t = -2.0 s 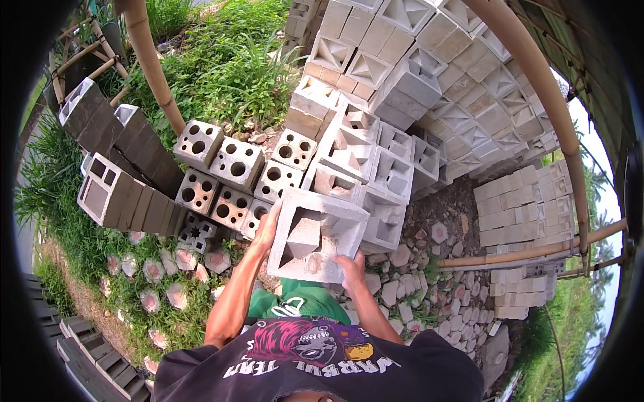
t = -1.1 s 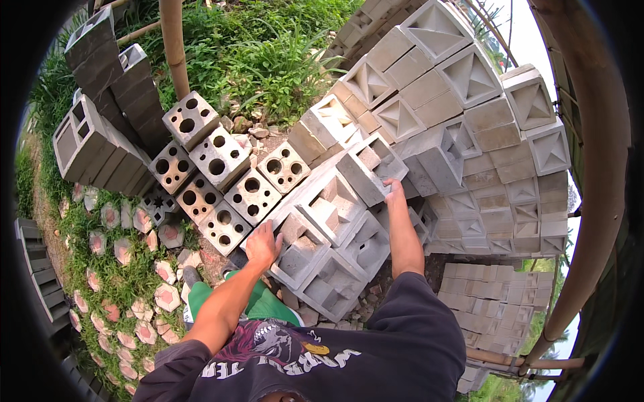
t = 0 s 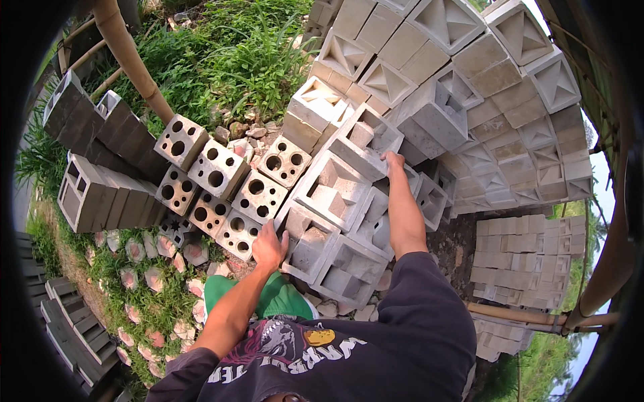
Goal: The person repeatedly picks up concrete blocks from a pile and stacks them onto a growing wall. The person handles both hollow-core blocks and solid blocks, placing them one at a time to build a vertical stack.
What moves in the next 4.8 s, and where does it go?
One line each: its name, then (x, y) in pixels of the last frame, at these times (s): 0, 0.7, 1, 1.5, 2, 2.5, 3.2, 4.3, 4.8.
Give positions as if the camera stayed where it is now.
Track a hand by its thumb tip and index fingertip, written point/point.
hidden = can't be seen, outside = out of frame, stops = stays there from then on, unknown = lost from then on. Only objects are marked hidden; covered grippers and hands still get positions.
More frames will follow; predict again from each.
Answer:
left hand: (286, 234)/(271, 222) (292, 236)/(274, 220) (276, 226)/(265, 212) (249, 344)/(246, 340) (260, 372)/(252, 364) outside outside outside outside
right hand: (382, 158)/(386, 158) (338, 266)/(340, 262) (285, 374)/(284, 373) outside/(258, 401) outside outside outside outside outside

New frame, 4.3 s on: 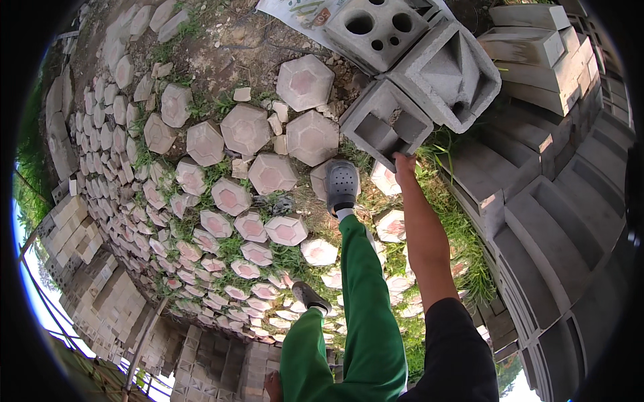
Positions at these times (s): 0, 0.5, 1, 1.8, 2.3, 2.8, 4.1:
gray square concrete vent block: (386, 123) (361, 235) (291, 399) outside outside outside outside
left hand: (276, 372)/(277, 372) (309, 360)/(312, 357) outside/(274, 387) outside outside/(284, 401) outside unknown
right hand: (392, 153)/(403, 147) (384, 229)/(383, 229) outside/(302, 399) outside/(265, 397) outside/(260, 394) outside/(257, 401) outside

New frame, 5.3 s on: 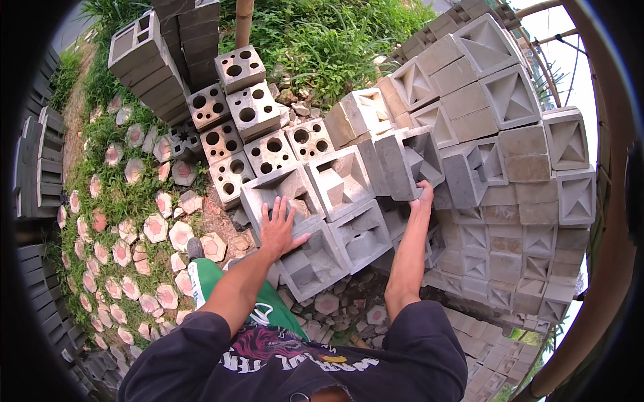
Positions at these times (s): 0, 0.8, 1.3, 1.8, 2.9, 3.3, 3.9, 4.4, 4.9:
gray square concrete vent block: (413, 163) (410, 161) (407, 155) (409, 155) (397, 209) hidden hidden hidden hidden
left hand: (309, 233)/(293, 205) (308, 233)/(294, 205) (307, 233)/(292, 206) (308, 234)/(293, 205) (245, 272)/(254, 261) (176, 370)/(179, 363) (135, 383)/(138, 384) (125, 401)/(130, 399) (114, 389)/(117, 386)
right hand: (418, 182)/(415, 176) (419, 179)/(420, 177) (418, 174)/(420, 174) (417, 174)/(421, 170) (146, 361)/(143, 357) (121, 337)/(122, 331) (115, 361)/(116, 359) (98, 366)/(99, 362) (102, 377)/(103, 375)

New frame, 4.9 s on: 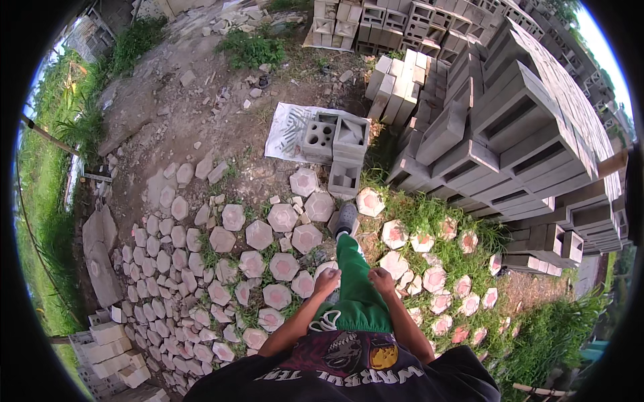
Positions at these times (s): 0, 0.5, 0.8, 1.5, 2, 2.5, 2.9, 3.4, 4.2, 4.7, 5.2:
gray square concrete vent block: (344, 179) (344, 179) (344, 179) (340, 190) (349, 205) (362, 190) (389, 209) (426, 322) outside outside outside
left hand: (337, 272)/(335, 274) (299, 191)/(297, 196) (312, 196)/(312, 201) (322, 235)/(321, 241) (320, 194)/(317, 203) (360, 163)/(361, 183) (411, 164)/(406, 187) (463, 287)/(447, 299) outside outside outside
right hand: (369, 272)/(369, 272) (350, 212)/(353, 215) (352, 191)/(358, 190) (352, 199)/(357, 194) (354, 212)/(359, 215) (365, 217)/(383, 218) (407, 266)/(399, 239) (412, 365)/(414, 338) outside outside outside

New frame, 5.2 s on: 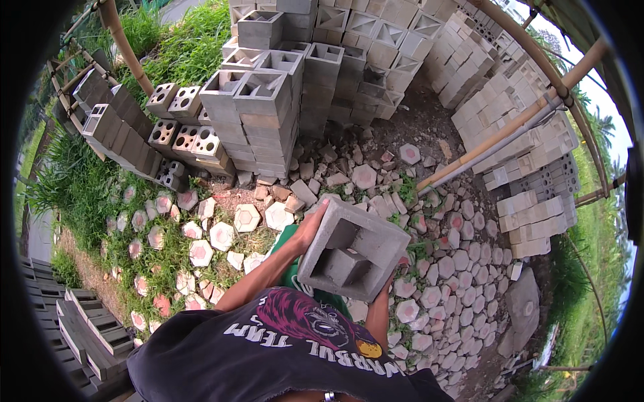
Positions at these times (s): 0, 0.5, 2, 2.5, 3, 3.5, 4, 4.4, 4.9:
gray square concrete vent block: (352, 250) (377, 155) (332, 49) (316, 50) (309, 48) (293, 43) (291, 41) (291, 41) hidden
left hand: (323, 202)/(334, 215) (352, 115)/(358, 136) (313, 71)/(320, 74) (324, 58)/(322, 73) (322, 58)/(307, 59) (309, 55)/(292, 54) (314, 48)/(302, 49) (338, 109)/(339, 113) (378, 285)/(369, 269)
right hand: (392, 260)/(379, 251) (411, 160)/(399, 157) (341, 44)/(337, 44) (322, 43)/(315, 43) (330, 32)/(325, 42) (311, 28)/(302, 39) (313, 30)/(312, 39) (318, 84)/(307, 80) (308, 163)/(310, 155)

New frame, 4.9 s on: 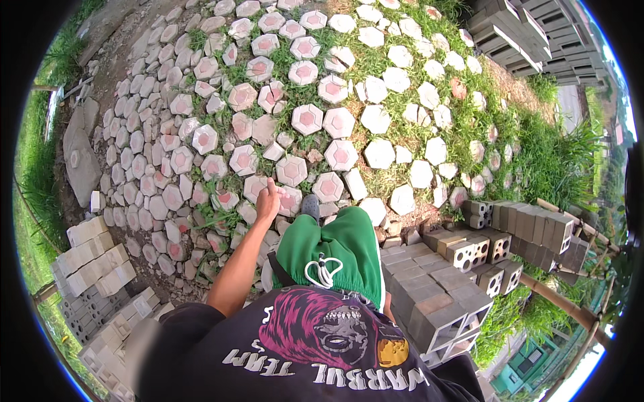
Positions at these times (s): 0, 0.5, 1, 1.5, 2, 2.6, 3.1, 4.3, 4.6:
left hand: (274, 178)/(286, 193) (296, 75)/(297, 82) outside/(307, 4) outside outside outside outside outside outside
right hand: (373, 283)/(371, 291) (383, 95)/(384, 98) (351, 1)/(361, 5) outside outside outside outside outside outside

